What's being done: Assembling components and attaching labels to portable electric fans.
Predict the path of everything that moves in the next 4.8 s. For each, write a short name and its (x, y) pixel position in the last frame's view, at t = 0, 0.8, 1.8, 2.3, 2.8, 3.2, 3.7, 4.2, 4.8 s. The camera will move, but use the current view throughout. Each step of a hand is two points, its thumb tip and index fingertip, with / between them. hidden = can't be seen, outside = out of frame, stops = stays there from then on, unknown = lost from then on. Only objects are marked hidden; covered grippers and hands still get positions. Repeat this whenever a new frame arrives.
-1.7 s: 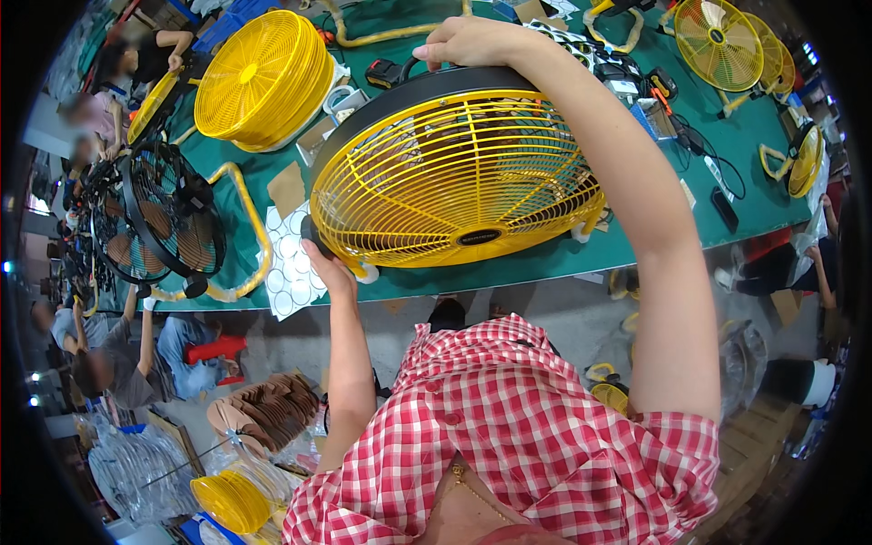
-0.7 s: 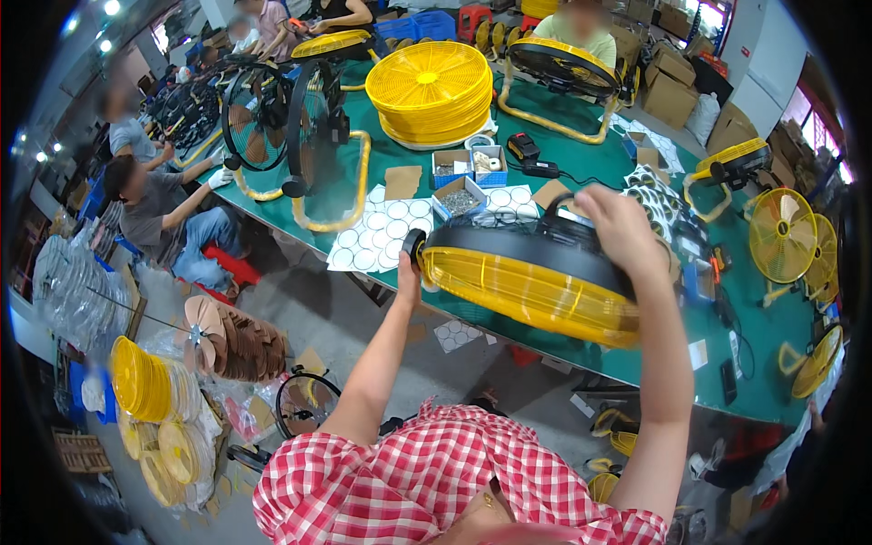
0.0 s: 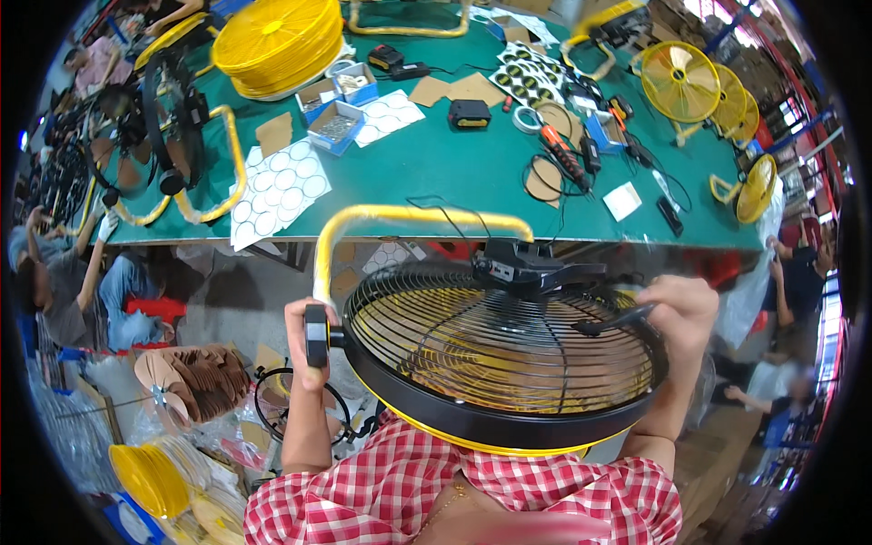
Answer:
assembled fan with yellow front grille: (504, 354) (521, 337) (547, 316) stops
open black fan with copper blades: (174, 120) (174, 120) (174, 120) (174, 120) (174, 120) (173, 119) (204, 71) (388, 9) (408, 13)
left hand: (320, 373)/(315, 304) (465, 261)/(463, 248) (490, 211)/(485, 201) (492, 210)/(486, 198) (314, 351)/(317, 351) (319, 381)/(322, 381) (247, 339)/(252, 339) (287, 224)/(296, 224) (304, 351)/(308, 352)
right hand: (650, 313)/(643, 293) (518, 338)/(518, 338) (573, 310)/(573, 313) (543, 311)/(540, 310) (301, 142)/(304, 133) (157, 103)/(194, 55) outside outside outside

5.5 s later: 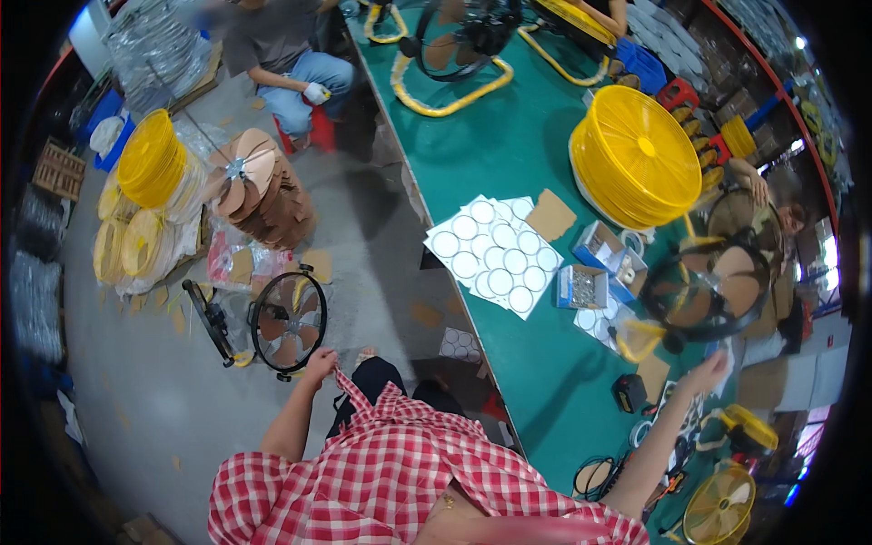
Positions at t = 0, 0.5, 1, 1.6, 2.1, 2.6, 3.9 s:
open black fan with copper blades: (289, 322) (283, 316) (289, 321) (279, 324) (443, 417) (605, 420) (596, 399)
left hand: (335, 354)/(334, 354) (265, 319)/(253, 314) (268, 323)/(258, 311) (242, 324)/(247, 295) (440, 468)/(510, 479) (674, 424)/(691, 432) (639, 306)/(611, 299)
right hand: (717, 351)/(721, 352) (446, 452)/(447, 443) (422, 427)/(427, 422) (367, 367)/(381, 343) (482, 477)/(524, 462) (619, 483)/(640, 475) (682, 443)/(663, 437)

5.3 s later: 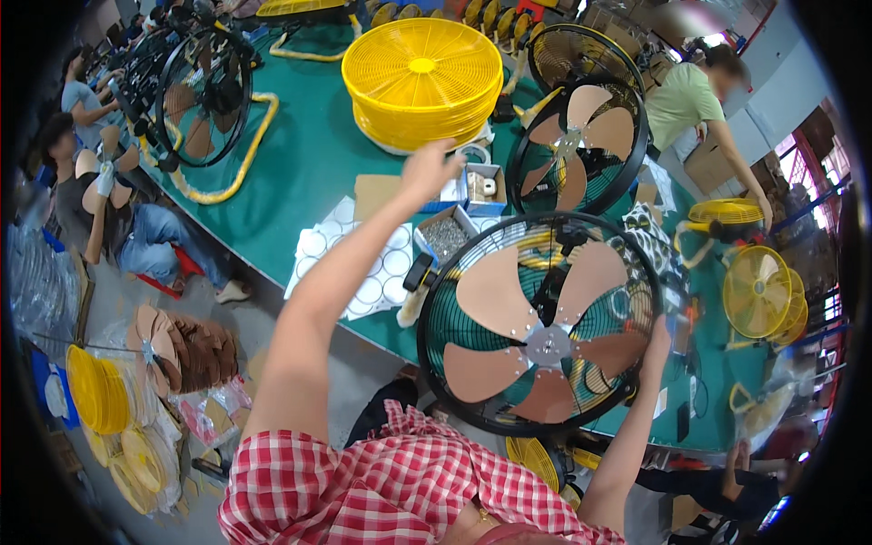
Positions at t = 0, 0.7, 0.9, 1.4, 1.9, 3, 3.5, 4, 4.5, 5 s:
round yellow wire fan grille: (422, 65) (426, 65) outside (489, 144) (558, 311) (557, 316) (558, 315) (562, 308) (547, 326) (537, 336)
left hand: (461, 159)/(451, 143) (431, 63)/(419, 68) outside/(370, 2) (244, 212)/(279, 190) (396, 311)/(414, 293) (448, 311)/(427, 289) (458, 316)/(440, 298) (468, 317)/(461, 298) (454, 336)/(438, 318) (442, 334)/(430, 323)
right hand: (666, 314)/(650, 314) (658, 318)/(641, 318) (655, 317)/(641, 317) (702, 337)/(694, 308) (667, 358)/(659, 343) (659, 362)/(656, 355) (658, 352)/(649, 347) (661, 335)/(653, 330) (650, 361)/(650, 353) (637, 365)/(643, 359)

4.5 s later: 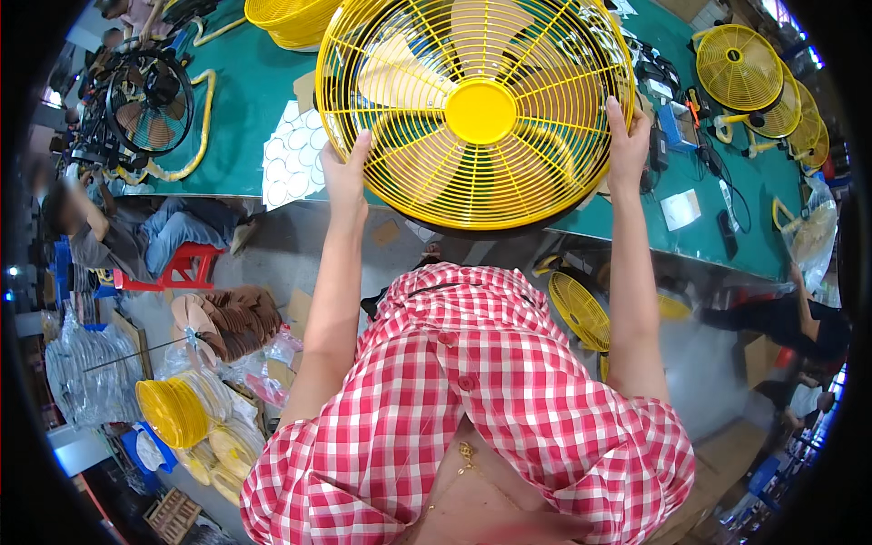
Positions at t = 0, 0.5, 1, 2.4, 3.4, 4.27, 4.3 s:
round yellow wire fan grille: (478, 101) (478, 119) (481, 121) (489, 136) (488, 120) stops
left hand: (366, 131)/(355, 127) (372, 145)/(365, 147) (374, 149)/(363, 151) (386, 183)/(361, 161) (373, 145)/(350, 133) (361, 111)/(347, 108) (360, 110)/(348, 107)
right hand: (615, 101)/(623, 105) (603, 110)/(619, 116) (603, 117)/(629, 107) outside (550, 20)/(562, 11) (589, 75)/(603, 64) (588, 72)/(601, 61)

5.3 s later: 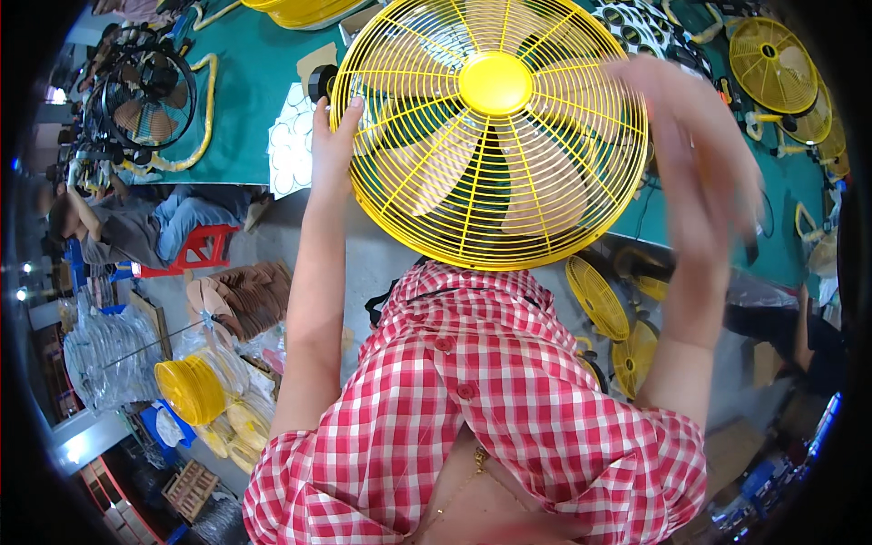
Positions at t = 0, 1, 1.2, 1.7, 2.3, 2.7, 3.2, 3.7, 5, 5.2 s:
round yellow wire fan grille: (493, 106) (486, 102) (485, 101) (488, 100) (472, 109) (450, 116) (442, 114) (456, 119) (472, 106) (472, 106)
right hand: (663, 130)/(651, 91) (669, 520)/(661, 542) (663, 519)/(662, 536) (625, 471)/(627, 485) (589, 55)/(604, 39) (591, 60)/(606, 40) (601, 48)/(610, 35) (592, 55)/(600, 46) (663, 104)/(671, 101) (642, 138)/(661, 122)

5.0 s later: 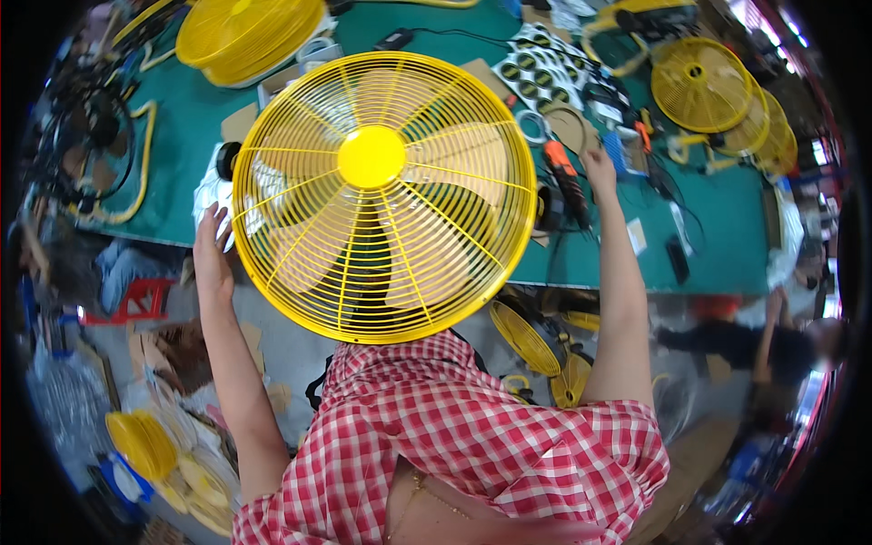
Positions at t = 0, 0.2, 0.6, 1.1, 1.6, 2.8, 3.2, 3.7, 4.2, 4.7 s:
orange and black electric screwdriver: (565, 177) (560, 166) (618, 174) (726, 353) (663, 455) (645, 475) (503, 463) (438, 356) (429, 312) (433, 307)
small metal screws: hidden hidden hidden hidden hidden (244, 137) (306, 316) (367, 340) (387, 351) (387, 351)
left hand: (207, 211)/(217, 204) (206, 240)/(212, 234) (225, 234)/(233, 226) (254, 178)/(251, 172) (342, 134)/(343, 130) (237, 138)/(247, 127) (299, 312)/(308, 305) (360, 334)/(372, 341) (373, 340)/(385, 346) (373, 340)/(386, 347)
right hand: (578, 149)/(588, 145) (560, 182)/(579, 164) (627, 162)/(627, 163) (740, 334)/(761, 283) (674, 435)/(731, 376) (671, 464)/(736, 374) (558, 484)/(635, 395) (450, 341)/(469, 279) (417, 322)/(440, 276) (416, 327)/(437, 276)

